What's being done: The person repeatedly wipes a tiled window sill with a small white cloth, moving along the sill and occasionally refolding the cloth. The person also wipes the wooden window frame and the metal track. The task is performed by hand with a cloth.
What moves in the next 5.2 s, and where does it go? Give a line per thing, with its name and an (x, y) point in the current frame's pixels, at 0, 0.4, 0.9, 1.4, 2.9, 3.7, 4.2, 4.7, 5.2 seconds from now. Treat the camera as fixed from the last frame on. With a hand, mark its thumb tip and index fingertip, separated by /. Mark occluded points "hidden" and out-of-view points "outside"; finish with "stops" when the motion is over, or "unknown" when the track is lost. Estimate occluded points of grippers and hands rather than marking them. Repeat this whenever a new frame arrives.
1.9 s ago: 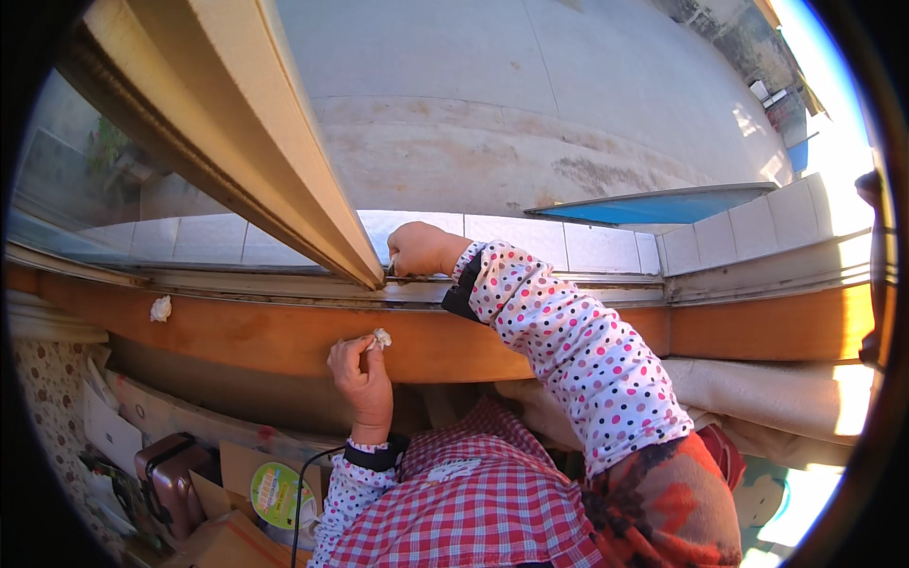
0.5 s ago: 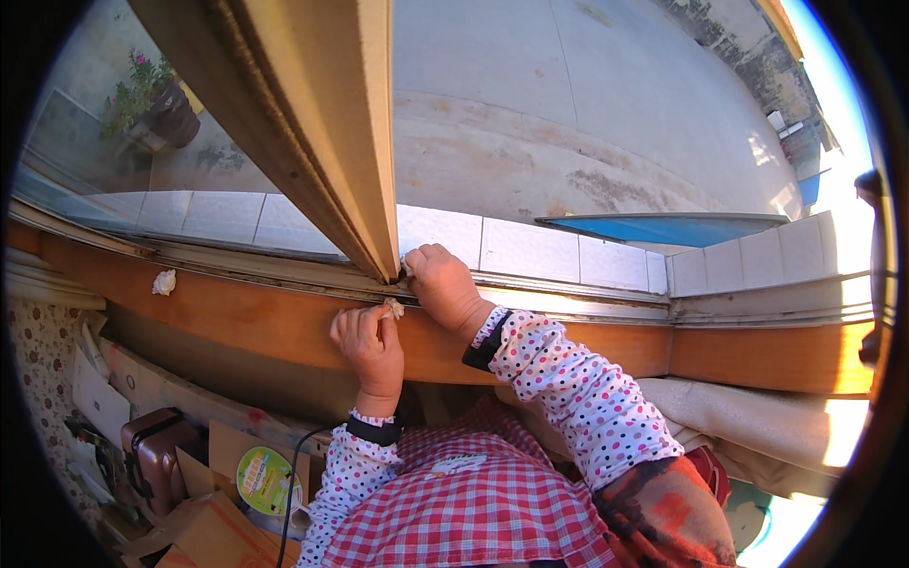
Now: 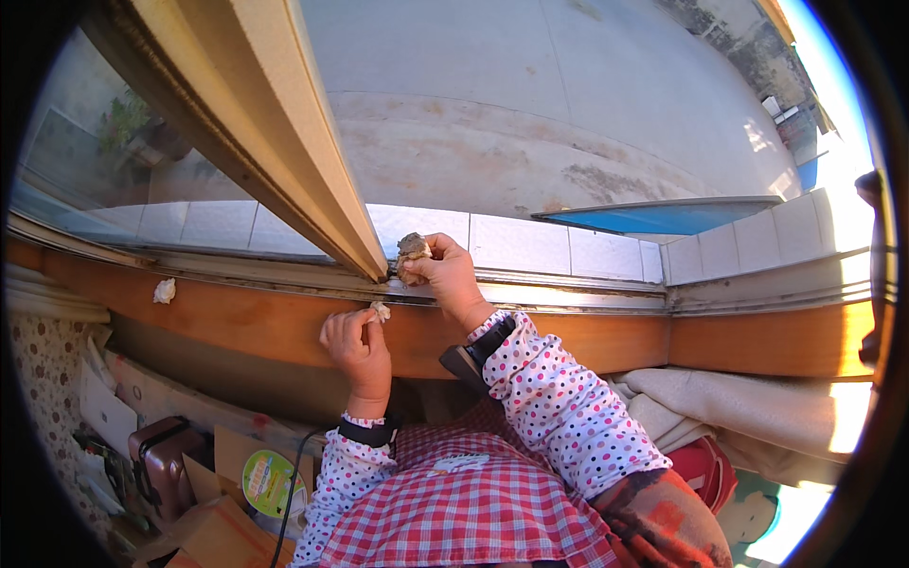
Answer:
soiled crumpled white cloth: (412, 256) (397, 264) (400, 277) (424, 267) (446, 270) (406, 257) (439, 265) (430, 258) (400, 269)
small white cloth wad: (379, 311) (373, 308) (379, 307) (377, 307) (345, 301) (352, 304) stops
left hand: (373, 316)/(373, 315) (367, 315)/(364, 313) (373, 313)/(369, 311) (372, 314)/(369, 312) (337, 307)/(335, 305) (346, 310)/(342, 306) stops
right hand: (407, 263)/(410, 250) (406, 272)/(408, 262) (403, 278)/(405, 267) (420, 275)/(425, 256) (445, 277)/(450, 263) (414, 253)/(410, 252) (453, 263)/(446, 263) (442, 261)/(427, 249) (398, 272)/(400, 264)

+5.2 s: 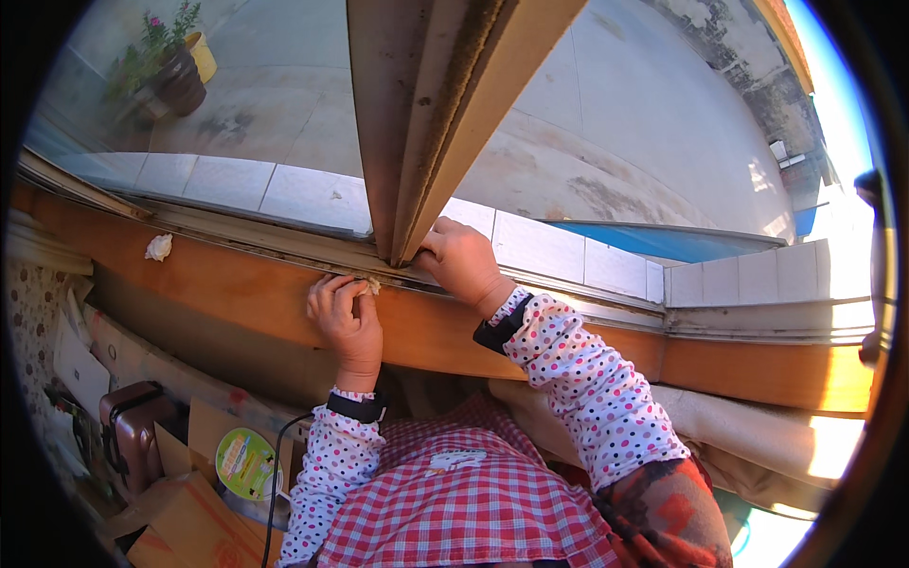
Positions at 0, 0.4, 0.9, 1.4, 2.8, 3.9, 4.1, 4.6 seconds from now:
soiled crumpled white cloth: (420, 256) (410, 256) (498, 275) (611, 303) (539, 298) (578, 211) (612, 178) (599, 174)
small white cloth wad: (371, 285) (368, 287) (366, 286) hidden hidden (552, 189) (539, 136) hidden
left hand: (363, 290)/(362, 286) (355, 291)/(356, 287) (355, 290)/(357, 286) (359, 261)/(356, 258) (518, 303)/(515, 296) (556, 190)/(553, 190) (530, 128)/(525, 119) (590, 183)/(584, 174)
right hand: (419, 258)/(422, 251) (420, 264)/(425, 258) (505, 284)/(508, 277) (606, 306)/(611, 300) (547, 303)/(549, 297) (596, 201)/(585, 193) (625, 169)/(612, 161) (619, 184)/(608, 158)

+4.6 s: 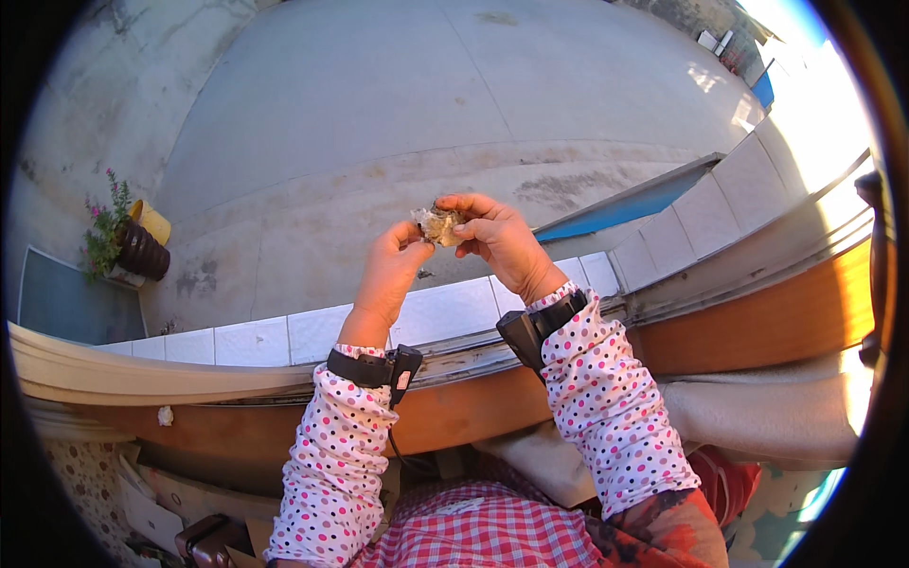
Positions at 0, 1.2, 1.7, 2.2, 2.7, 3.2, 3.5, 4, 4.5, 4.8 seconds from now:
soiled crumpled white cloth: (439, 226) (445, 372) (474, 387) (500, 404) (572, 323) (584, 328) (585, 327) (577, 327) (565, 328) (560, 328)
left hand: (432, 242)/(433, 229) (430, 371)/(430, 367) (443, 397)/(438, 396) (467, 416)/(462, 415) (540, 340)/(539, 337) (555, 355)/(557, 343) (438, 417)/(441, 406) (349, 432)/(350, 422) (320, 437)/(315, 422) (328, 435)/(299, 411)
right hand: (459, 227)/(439, 205) (465, 374)/(460, 359) (503, 380)/(494, 377) (519, 403)/(522, 398) (603, 313)/(602, 311) (617, 311)/(615, 312) (609, 322)/(607, 315) (577, 332)/(592, 313) (568, 334)/(582, 326) (562, 334)/(570, 322)

